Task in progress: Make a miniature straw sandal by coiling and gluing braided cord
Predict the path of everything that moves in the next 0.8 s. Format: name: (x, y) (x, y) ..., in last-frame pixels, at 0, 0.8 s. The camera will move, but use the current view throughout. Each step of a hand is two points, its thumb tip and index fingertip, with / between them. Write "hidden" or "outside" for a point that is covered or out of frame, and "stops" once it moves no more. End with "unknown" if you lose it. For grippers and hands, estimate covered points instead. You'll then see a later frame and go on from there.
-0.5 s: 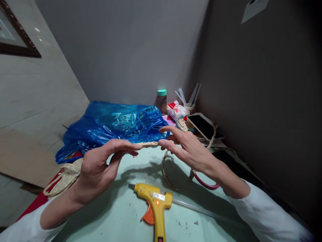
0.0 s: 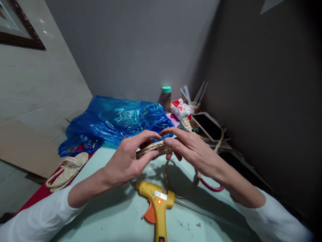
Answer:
coiled straw sole with trailing braided cord: (153, 148) (139, 171)
left hand: (158, 151)/(161, 142) (146, 159)/(150, 150)
right hand: (163, 139)/(160, 142) (161, 150)/(156, 149)

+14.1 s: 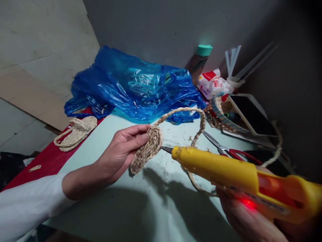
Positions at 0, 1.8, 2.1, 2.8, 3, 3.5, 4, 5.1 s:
coiled straw sole with trailing braided cord: (147, 149) (132, 127) (131, 132) (145, 152) (149, 155) stops
yellow hot glue gun: hidden hidden (170, 178) (178, 192) stops
left hand: (153, 135)/(155, 129) (138, 111)/(138, 104) (137, 112)/(137, 102) (152, 136)/(157, 128) (155, 142)/(160, 133) (155, 142)/(158, 133) (156, 141)/(159, 133) (154, 139)/(156, 132)

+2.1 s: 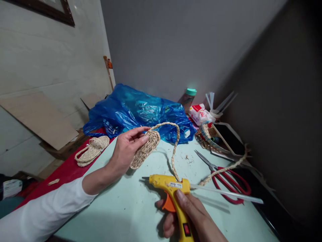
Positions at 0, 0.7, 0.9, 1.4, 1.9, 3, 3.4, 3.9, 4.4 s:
coiled straw sole with trailing braided cord: (145, 149) (157, 164) (160, 167) (160, 167) (160, 167) (159, 166) stops
yellow hot glue gun: (174, 189) (181, 202) stops
left hand: (152, 136)/(150, 128) (162, 153)/(165, 147) (163, 157)/(167, 150) (163, 158)/(165, 151) (164, 157)/(165, 151) (162, 156)/(163, 151) (160, 153)/(161, 147) stops
right hand: (176, 183)/(161, 203) (199, 193)/(198, 183) (192, 157)/(185, 145) (191, 163)/(185, 159) (192, 165)/(183, 162) (183, 173)/(173, 168) (179, 175)/(169, 167) (176, 175)/(169, 162) (170, 171)/(168, 160)

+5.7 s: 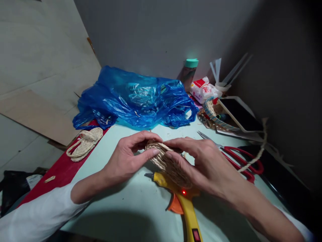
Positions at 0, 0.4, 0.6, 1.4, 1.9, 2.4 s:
coiled straw sole with trailing braided cord: (167, 163) (171, 170) (169, 161) (168, 105) (188, 95) (192, 106)
left hand: (160, 148)/(162, 142) (161, 149)/(161, 142) (156, 140)/(155, 132) (150, 98)/(142, 94) (165, 89)/(154, 83) (160, 96)/(150, 84)
right hand: (170, 152)/(164, 155) (176, 147)/(168, 145) (185, 131)/(179, 124) (131, 161)/(134, 150) (107, 204)/(125, 171) (99, 215)/(127, 179)

